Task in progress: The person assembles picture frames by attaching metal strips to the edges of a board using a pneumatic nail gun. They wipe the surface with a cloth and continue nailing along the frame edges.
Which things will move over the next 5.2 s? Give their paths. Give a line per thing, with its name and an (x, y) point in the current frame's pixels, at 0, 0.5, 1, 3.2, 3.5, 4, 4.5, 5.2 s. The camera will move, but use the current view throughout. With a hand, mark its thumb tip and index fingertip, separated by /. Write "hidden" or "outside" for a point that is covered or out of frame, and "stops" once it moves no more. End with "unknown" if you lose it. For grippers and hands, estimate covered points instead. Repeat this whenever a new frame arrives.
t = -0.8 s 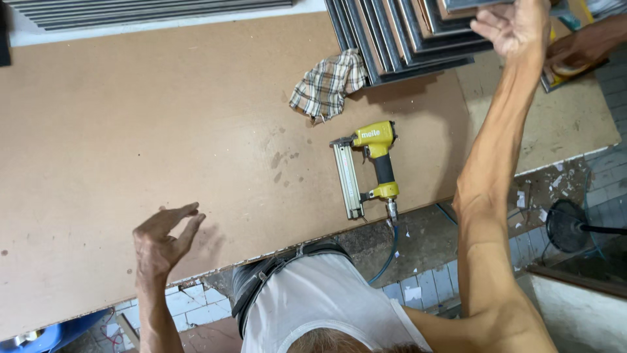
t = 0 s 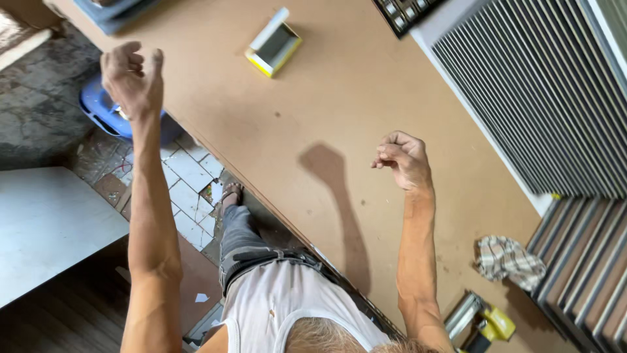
grey-edged picture frame with white inner border and glass: (120, 10) outside outside (355, 202) stops
left hand: (160, 35)/(138, 33) outside outside outside (339, 82)/(345, 55) (344, 273)/(355, 264) (347, 256)/(370, 262) outside
right hand: (384, 146)/(384, 147) outside outside (402, 52)/(416, 47) (396, 252)/(404, 246) (359, 307)/(365, 300) (342, 318)/(347, 311) outside

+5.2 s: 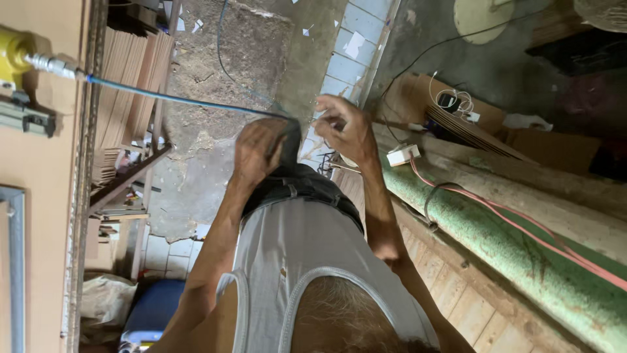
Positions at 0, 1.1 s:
left hand: (279, 139)/(282, 125) outside
right hand: (317, 124)/(319, 97) outside

